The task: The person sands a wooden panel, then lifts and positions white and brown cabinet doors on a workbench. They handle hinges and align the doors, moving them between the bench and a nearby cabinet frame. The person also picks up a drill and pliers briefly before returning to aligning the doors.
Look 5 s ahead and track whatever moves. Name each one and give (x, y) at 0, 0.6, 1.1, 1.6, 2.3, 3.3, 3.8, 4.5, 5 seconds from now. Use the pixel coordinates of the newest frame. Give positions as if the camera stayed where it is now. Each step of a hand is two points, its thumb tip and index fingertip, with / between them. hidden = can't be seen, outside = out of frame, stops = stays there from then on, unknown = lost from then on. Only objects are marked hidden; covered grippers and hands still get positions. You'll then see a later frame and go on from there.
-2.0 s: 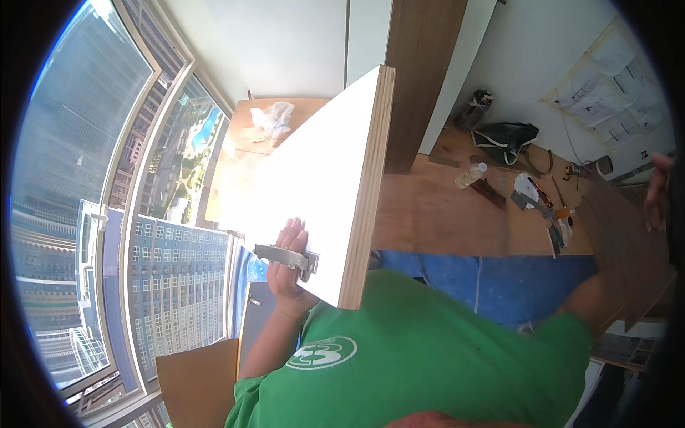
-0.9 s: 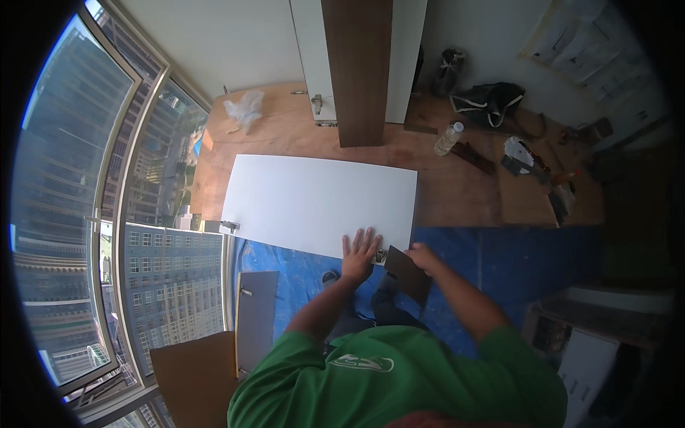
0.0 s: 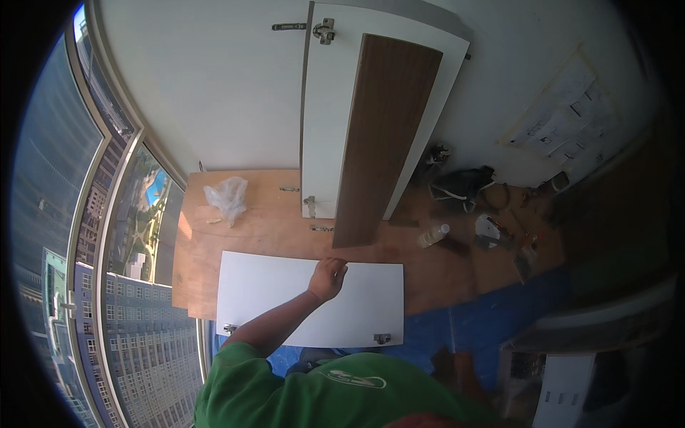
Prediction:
narrow brown cabinet door with white back marked akc: (380, 139) (379, 136) (412, 164) (421, 186) (410, 167) (394, 176) (387, 162) (360, 187) (351, 212)
notched brown laminate sheet: (444, 366) (441, 363) (439, 266) (439, 250) (420, 250) (484, 337) (462, 371) (424, 393) (432, 389)
left hand: (345, 267)/(344, 267) (381, 68)/(378, 58) (412, 145)/(410, 131) (419, 181)/(416, 154) (432, 139)/(457, 94) (502, 116)/(476, 96) (472, 95)/(441, 84) (418, 88)/(363, 43) (362, 132)/(290, 98)
right hand: (453, 354)/(450, 356) (444, 337)/(446, 342) (435, 200)/(454, 187) (438, 195)/(443, 177) (425, 189)/(432, 178) (521, 274)/(501, 277) (482, 335)/(474, 340) (433, 375)/(434, 381) (445, 374)/(440, 378)

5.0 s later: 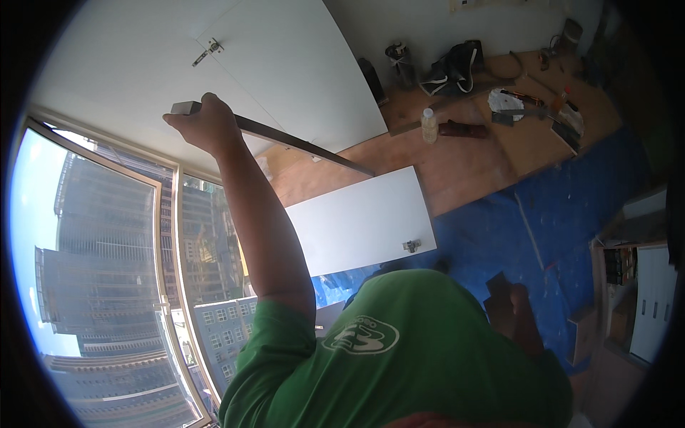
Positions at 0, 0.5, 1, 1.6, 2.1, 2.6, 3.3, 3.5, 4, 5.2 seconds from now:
narrow brown cabinet door with white back marked akc: (278, 137) (283, 115) (294, 83) (305, 69) (311, 66) (330, 62) (314, 83) stops
notched brown laminate sheet: (500, 303) (498, 309) (496, 317) (486, 335) (490, 344) (491, 352) (520, 312) (546, 319) (577, 295) (523, 98)
left hand: (207, 100)/(178, 111) (223, 83)/(170, 96) (227, 31)/(185, 27) (239, 21)/(229, 8) (248, 15)/outside (263, 8)/outside (351, 127)/(360, 128) (389, 214)/(387, 229) (481, 276)/(495, 246) (551, 122)/(546, 122)
right hand: (510, 282)/(508, 288) (508, 290)/(508, 297) (504, 299)/(509, 304) (499, 316)/(501, 324) (504, 327)/(504, 337) (513, 325)/(510, 334) (590, 276)/(579, 270) (619, 293)/(606, 270) (626, 257)/(617, 242) (562, 296)/(559, 304)

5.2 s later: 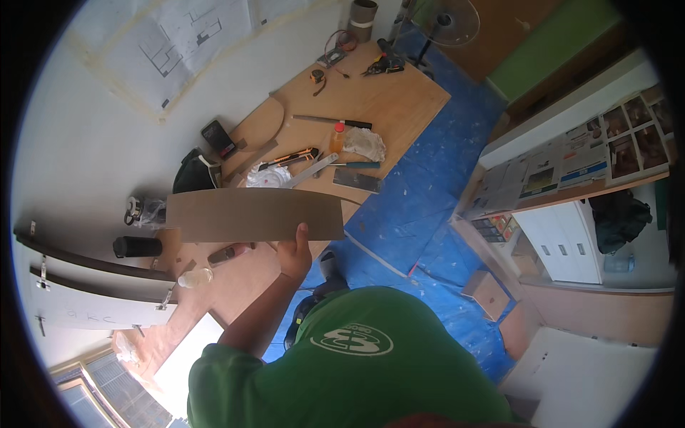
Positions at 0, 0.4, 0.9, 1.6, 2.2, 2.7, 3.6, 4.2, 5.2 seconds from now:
notched brown laminate sheet: (255, 215) (252, 190) (303, 233) (419, 321) (514, 276) (522, 264) (511, 266) (514, 263) (522, 257)
cordless drill: (390, 59) (390, 59) (390, 59) (390, 59) (388, 63) (393, 59) (416, 40) (414, 45) (374, 44)
left hand: (301, 225)/(300, 218) (290, 193)/(292, 187) (315, 221)/(309, 221) (407, 311)/(399, 304) (499, 271)/(495, 271) (509, 259)/(503, 255) (496, 255)/(495, 250) (499, 252)/(496, 250) (507, 244)/(505, 242)
right hand: (425, 322)/(426, 327) (432, 253)/(432, 264) (414, 153)/(420, 164) (426, 89)/(426, 89) (383, 58)/(371, 61) (398, 58)/(384, 55) (422, 47)/(416, 53) (417, 53)/(413, 58) (373, 48)/(374, 53)

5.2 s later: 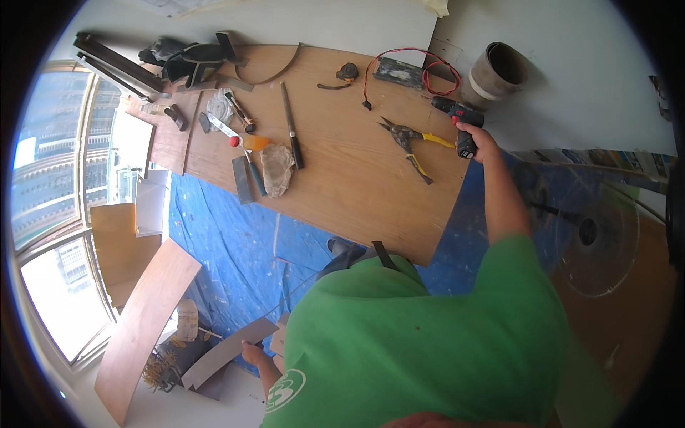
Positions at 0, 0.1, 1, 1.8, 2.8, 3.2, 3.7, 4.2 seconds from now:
notched brown laminate sheet: (228, 351) (230, 349) (196, 330) (174, 334) (174, 355) (176, 353) (180, 360) (180, 361)
yellow-handled tin snips: (410, 141) (410, 141) (410, 141) (191, 301) (166, 335) (167, 331) stops
left hand: (240, 339)/(251, 339) (240, 337)/(251, 337) (196, 329)/(197, 321) (179, 340)/(175, 331) (181, 362)/(177, 352) stops
right hand: (458, 122)/(458, 128) (457, 124)/(459, 130) (418, 166)/(424, 126) (219, 313)/(214, 288) (189, 342)/(183, 327) (191, 340)/(184, 323) (191, 340)/(187, 328) (194, 338)/(192, 328)

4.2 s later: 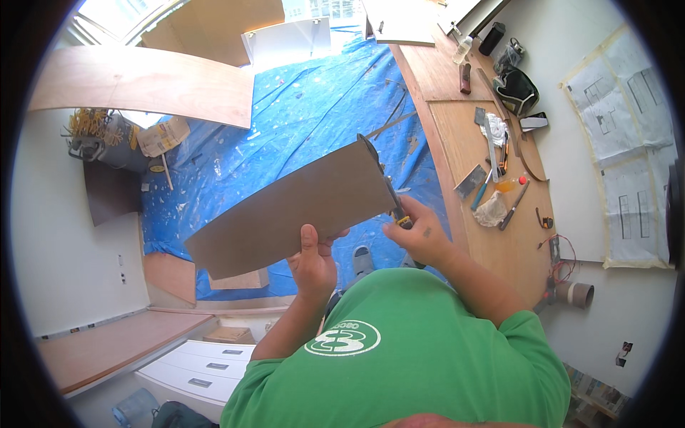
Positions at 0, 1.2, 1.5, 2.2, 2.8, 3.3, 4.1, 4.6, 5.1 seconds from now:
notched brown laminate sheet: (289, 210) (366, 215) (375, 211) (407, 210) (442, 135) (454, 101) (450, 106) stops
yellow-handled tin snips: (386, 186) (473, 303) (502, 286) (525, 264) (525, 270) stops
left hand: (305, 227)/(314, 210) (357, 208)/(362, 211) (365, 210)/(366, 213) (400, 204)/(390, 207) (433, 130)/(432, 132) (449, 110)/(450, 117) (430, 152)/(423, 159) (411, 216)/(394, 225) (441, 222)/(429, 222)
right hand: (385, 228)/(389, 214) (459, 316)/(477, 314) (485, 292)/(502, 296) (509, 266)/(525, 274) (508, 285)/(521, 295) (472, 307)/(481, 314) (454, 304)/(451, 310) (486, 292)/(474, 299) (442, 319)/(436, 320)

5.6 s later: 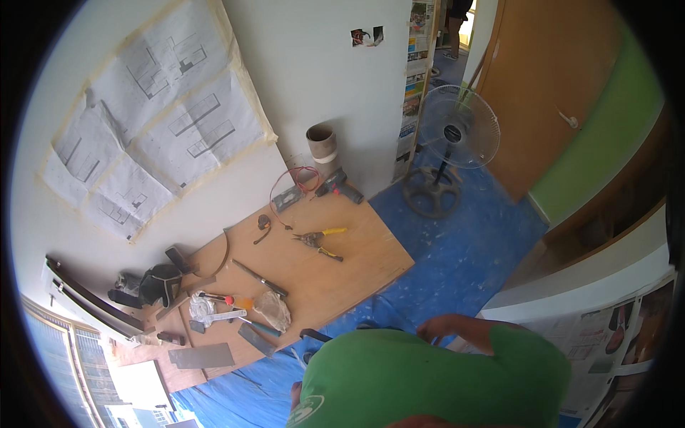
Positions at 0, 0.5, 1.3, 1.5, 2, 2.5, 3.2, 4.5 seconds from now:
left hand: (300, 371)/(308, 370) (337, 423)/(348, 418) outside outside outside outside outside outside
right hand: (423, 345)/(418, 343) (419, 323)/(420, 324) (378, 357)/(379, 356) (366, 377)/(367, 376) (304, 420)/(312, 419) (224, 417)/(225, 412) (231, 398)/(234, 395) (280, 390)/(285, 389)

